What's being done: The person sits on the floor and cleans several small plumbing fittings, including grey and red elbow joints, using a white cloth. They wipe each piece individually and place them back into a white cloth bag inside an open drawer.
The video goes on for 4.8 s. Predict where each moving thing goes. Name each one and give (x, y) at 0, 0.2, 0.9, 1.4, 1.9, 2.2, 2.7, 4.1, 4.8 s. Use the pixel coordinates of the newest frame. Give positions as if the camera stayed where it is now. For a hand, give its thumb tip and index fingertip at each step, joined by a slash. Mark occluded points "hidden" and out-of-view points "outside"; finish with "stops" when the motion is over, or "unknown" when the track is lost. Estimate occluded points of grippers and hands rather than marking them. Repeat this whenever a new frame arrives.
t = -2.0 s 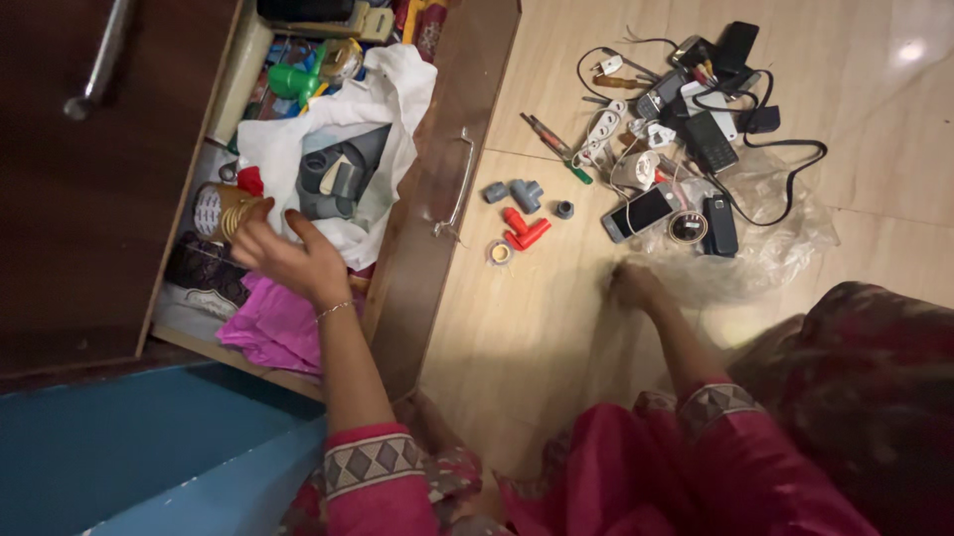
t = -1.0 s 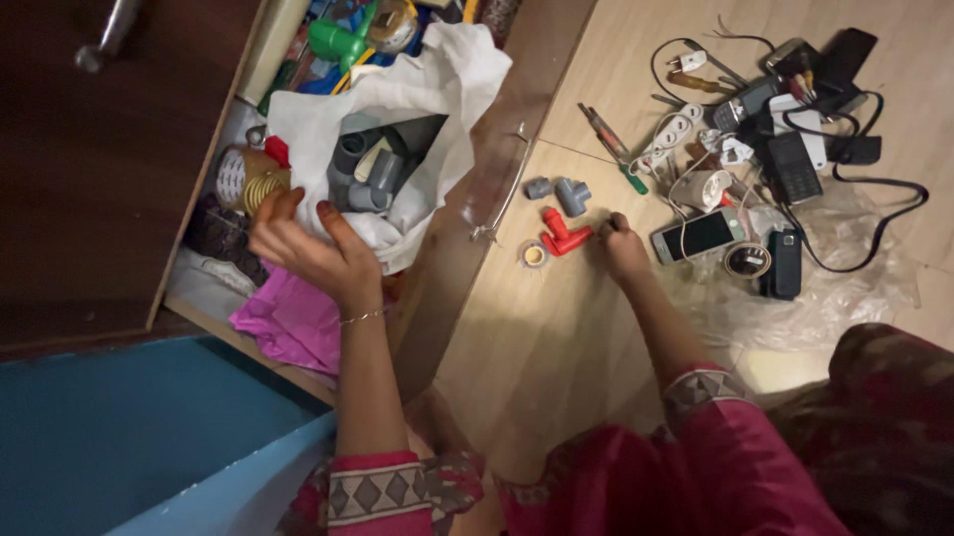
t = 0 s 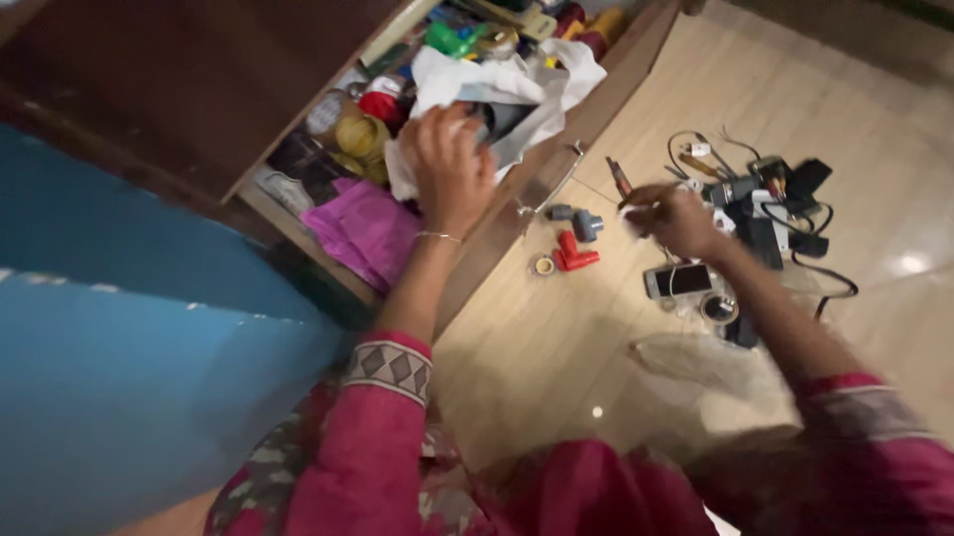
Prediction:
grey pipe fitting: hidden hidden (599, 251) (617, 219) (597, 212) (590, 211) (597, 209) (577, 228) (574, 216)
small white wiping cloth: (634, 213) (636, 222) (621, 259) (647, 205) (627, 209) (625, 212) (639, 188) (609, 232) (671, 223)
white cloth bag: (499, 107) (491, 132) stops
left hand: (487, 144)/(476, 115) (568, 204)/(567, 162) (608, 271)/(610, 235) (631, 241)/(621, 203) (614, 231)/(610, 199) (607, 225)/(607, 191) (614, 230)/(611, 198) (583, 239)/(588, 209) (584, 237)/(576, 203)
right hand: (633, 217)/(627, 208) (640, 225)/(627, 213) (619, 253)/(608, 246) (645, 202)/(648, 192) (626, 223)/(629, 200) (628, 234)/(616, 195) (642, 204)/(648, 176) (626, 248)/(611, 232) (651, 219)/(647, 226)

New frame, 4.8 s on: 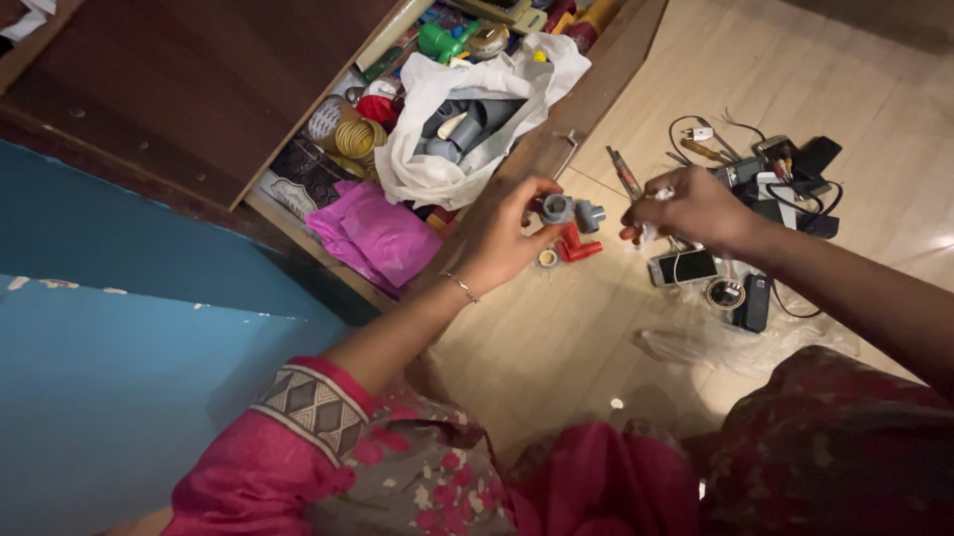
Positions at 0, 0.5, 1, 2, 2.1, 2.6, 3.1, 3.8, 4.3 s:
grey pipe fitting: (556, 208) (574, 197) (564, 209) (579, 199) (599, 196) (579, 189) (611, 198) (596, 208) (589, 192)
small white wiping cloth: (653, 216) (633, 195) (576, 200) (592, 195) (613, 175) (596, 190) (605, 173) (596, 193) (616, 187)
left hand: (562, 230)/(554, 195) (580, 213)/(572, 200) (575, 217)/(582, 213) (591, 210)/(591, 209) (593, 208)/(592, 204) (583, 196)/(587, 196) (602, 216)/(603, 206) (598, 223)/(600, 216) (588, 212)/(586, 204)
right hand: (633, 211)/(629, 219) (642, 160)/(625, 187) (602, 231)/(568, 194) (609, 213)/(595, 188) (618, 185)/(612, 164) (603, 216)/(597, 190) (625, 181)/(615, 170) (614, 203)/(602, 183) (621, 189)/(606, 173)

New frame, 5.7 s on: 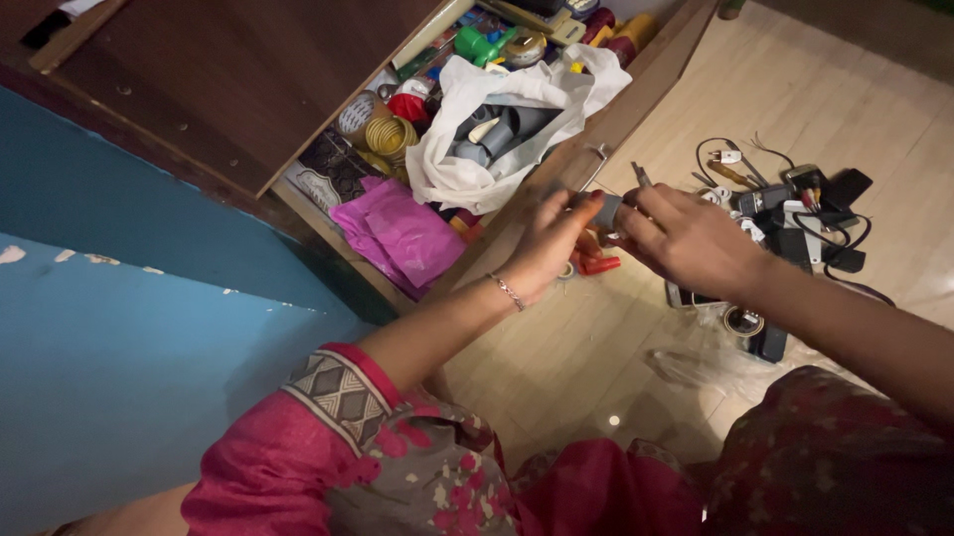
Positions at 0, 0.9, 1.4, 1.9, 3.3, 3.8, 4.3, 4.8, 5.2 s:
grey pipe fitting: (602, 210) (610, 196) (607, 215) (605, 211) (622, 235) (616, 228) (632, 226) (607, 200) (593, 195)
small white wiping cloth: hidden (651, 213) (655, 225) (641, 213) (644, 211) (632, 215) (675, 204) (663, 204) (650, 206)
left hand: (596, 197)/(595, 212) (609, 209)/(594, 211) (617, 236)/(632, 193) (626, 232)/(607, 212) (627, 259)/(624, 250) (621, 245)/(624, 235) (622, 250)/(619, 234) (608, 223)/(604, 205) (600, 211)/(603, 201)
right hand: (624, 246)/(630, 221) (626, 221)/(616, 220) (631, 230)/(631, 213) (636, 223)/(630, 198) (634, 215)/(635, 198) (633, 218)/(628, 194) (649, 200)/(634, 208) (636, 211)/(631, 205) (625, 211)/(628, 192)

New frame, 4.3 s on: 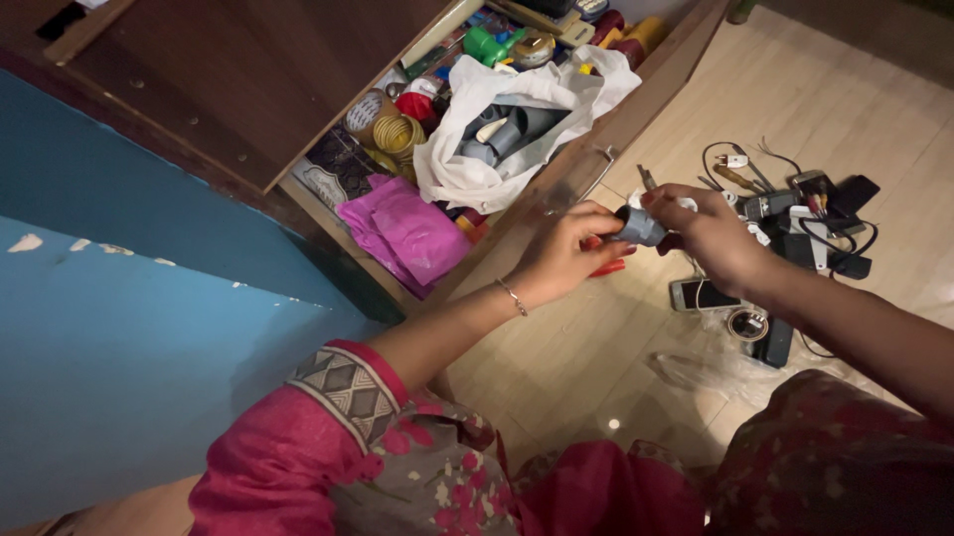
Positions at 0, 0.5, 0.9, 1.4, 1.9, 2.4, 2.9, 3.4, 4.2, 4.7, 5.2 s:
grey pipe fitting: (638, 226) (614, 200) (600, 195) (584, 193) (497, 140) (496, 130) (480, 128) (485, 107) (497, 121) (505, 130) (490, 107)
small white wiping cloth: (681, 205) (669, 206) (656, 207) (638, 220) hidden hidden hidden hidden hidden hidden hidden
left hand: (627, 250)/(624, 234) (614, 223)/(611, 205) (607, 211)/(610, 201) (594, 211)/(593, 204) (524, 156)/(506, 144) (495, 146)/(487, 112) (476, 143)/(478, 116) (477, 121)/(473, 81) (529, 171)/(561, 128) (494, 144)/(496, 117) (486, 148)/(491, 121)
right hand: (655, 201)/(640, 209) (642, 212)/(637, 206) (631, 211)/(635, 192) (628, 224)/(617, 223) (669, 291)/(634, 268) (708, 291)/(677, 265) (702, 287)/(668, 261) stops

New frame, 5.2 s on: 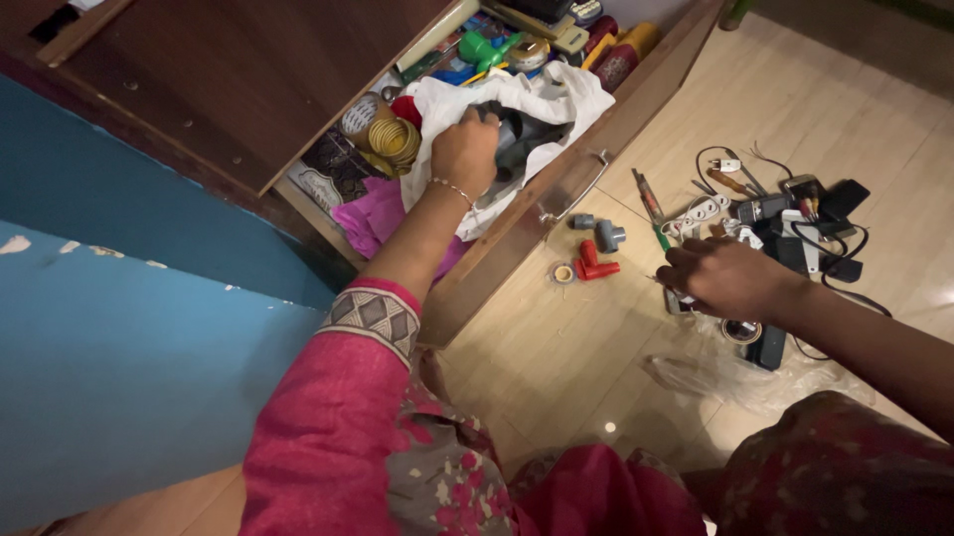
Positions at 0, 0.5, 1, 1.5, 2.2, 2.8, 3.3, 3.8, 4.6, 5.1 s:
left hand: (482, 154)/(487, 127) (484, 148)/(490, 126) (550, 194)/(530, 153) (555, 204)/(534, 171) (551, 204)/(532, 160) (536, 191)/(530, 178) (559, 235)/(570, 178) (529, 230)/(546, 186) (590, 282)/(594, 269) (571, 297)/(582, 269)
right hand: (692, 295)/(658, 269) (688, 291)/(654, 267) (689, 288)/(656, 269) (703, 297)/(704, 287) (693, 295)/(658, 273) (695, 298)/(664, 274) (696, 295)/(664, 275) (711, 299)/(716, 296) (705, 302)/(692, 285) (731, 290)/(713, 273)

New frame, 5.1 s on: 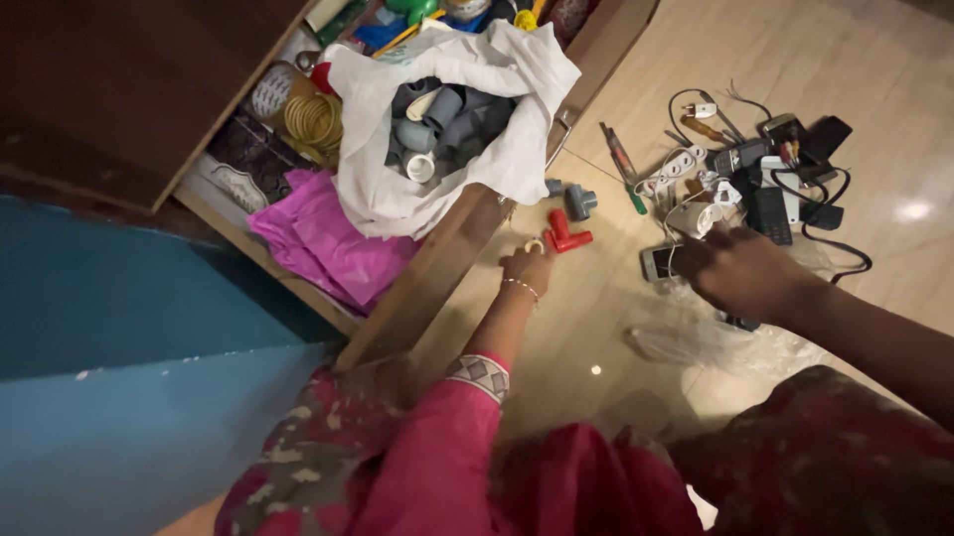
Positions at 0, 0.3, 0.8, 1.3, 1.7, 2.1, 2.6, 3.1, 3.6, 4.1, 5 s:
small white wiping cloth: hidden hidden hidden hidden hidden hidden hidden (631, 268) (612, 217) (575, 221) (577, 225)
red plastic tap fitting: (565, 234) (565, 234) (578, 240) (602, 264) (608, 272) (606, 300) (642, 261) (562, 250) (555, 226) (569, 221) (565, 226)
left hand: (539, 276)/(549, 245) (545, 254)/(530, 231) (575, 262)/(560, 237) (590, 270)/(586, 258) (600, 307)/(595, 274) (608, 326)/(601, 293) (647, 277)/(617, 258) (545, 245)/(569, 247) (516, 213)/(548, 232) (541, 205)/(572, 223) (543, 218)/(565, 235)
right hand: (709, 278)/(689, 258) (722, 283)/(704, 263) (703, 284)/(682, 265) (715, 279)/(690, 258) (713, 274)/(689, 254) (712, 269)/(685, 248) (694, 276)/(666, 235) (665, 279)/(619, 257) (655, 223)/(619, 230) (600, 240)/(580, 217) (593, 267)/(581, 237)

